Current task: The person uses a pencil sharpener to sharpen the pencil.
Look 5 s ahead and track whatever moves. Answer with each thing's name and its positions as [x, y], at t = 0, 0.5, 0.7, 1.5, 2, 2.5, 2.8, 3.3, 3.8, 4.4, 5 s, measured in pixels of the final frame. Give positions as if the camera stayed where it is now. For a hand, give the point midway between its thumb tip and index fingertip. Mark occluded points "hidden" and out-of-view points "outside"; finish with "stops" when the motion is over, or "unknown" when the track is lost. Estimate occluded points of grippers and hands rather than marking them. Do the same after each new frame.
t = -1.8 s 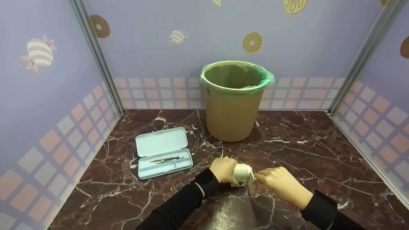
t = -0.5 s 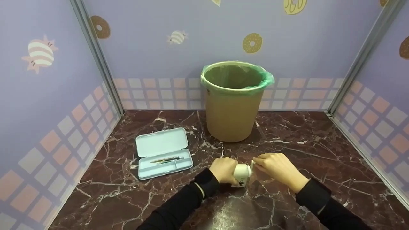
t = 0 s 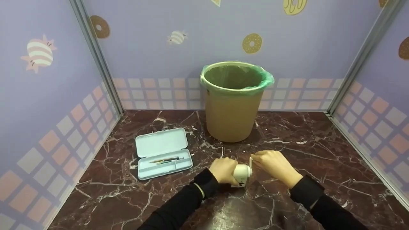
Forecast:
right hand: [249, 156] [247, 156] [247, 157] [249, 161] [250, 166] [252, 171] [251, 176] [250, 180] [252, 183] [254, 186] [253, 188]

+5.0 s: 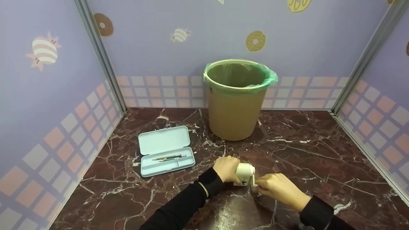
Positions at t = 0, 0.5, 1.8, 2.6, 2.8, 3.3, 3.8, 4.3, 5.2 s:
right hand: [255, 186] [255, 186] [256, 167] [256, 160] [255, 159] [254, 156] [253, 157] [253, 161] [253, 167]

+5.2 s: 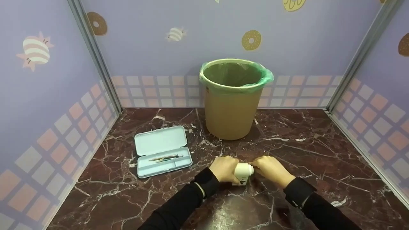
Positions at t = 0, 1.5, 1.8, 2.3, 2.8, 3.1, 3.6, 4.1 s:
right hand: [251, 166] [251, 177] [251, 178] [250, 180] [252, 183] [252, 184] [253, 186] [256, 179]

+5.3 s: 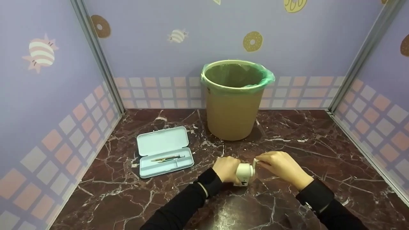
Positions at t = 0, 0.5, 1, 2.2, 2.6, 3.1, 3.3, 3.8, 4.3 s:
right hand: [254, 159] [253, 156] [252, 156] [251, 158] [251, 163] [255, 173] [254, 175] [252, 180] [254, 184]

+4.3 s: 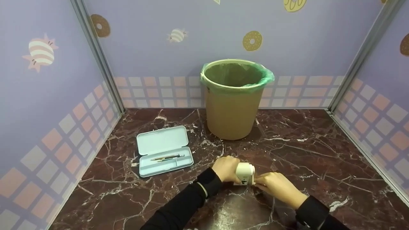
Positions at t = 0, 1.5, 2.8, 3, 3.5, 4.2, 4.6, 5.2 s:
right hand: [254, 183] [255, 163] [250, 157] [250, 160] [250, 163] [254, 172] [251, 177] [253, 182]

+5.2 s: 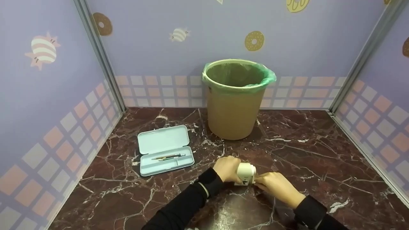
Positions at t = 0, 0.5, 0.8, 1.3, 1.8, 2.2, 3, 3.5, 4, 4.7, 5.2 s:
right hand: [254, 182] [256, 186] [256, 184] [257, 171] [255, 158] [253, 156] [252, 158] [251, 160] [253, 167] [253, 177] [252, 180]

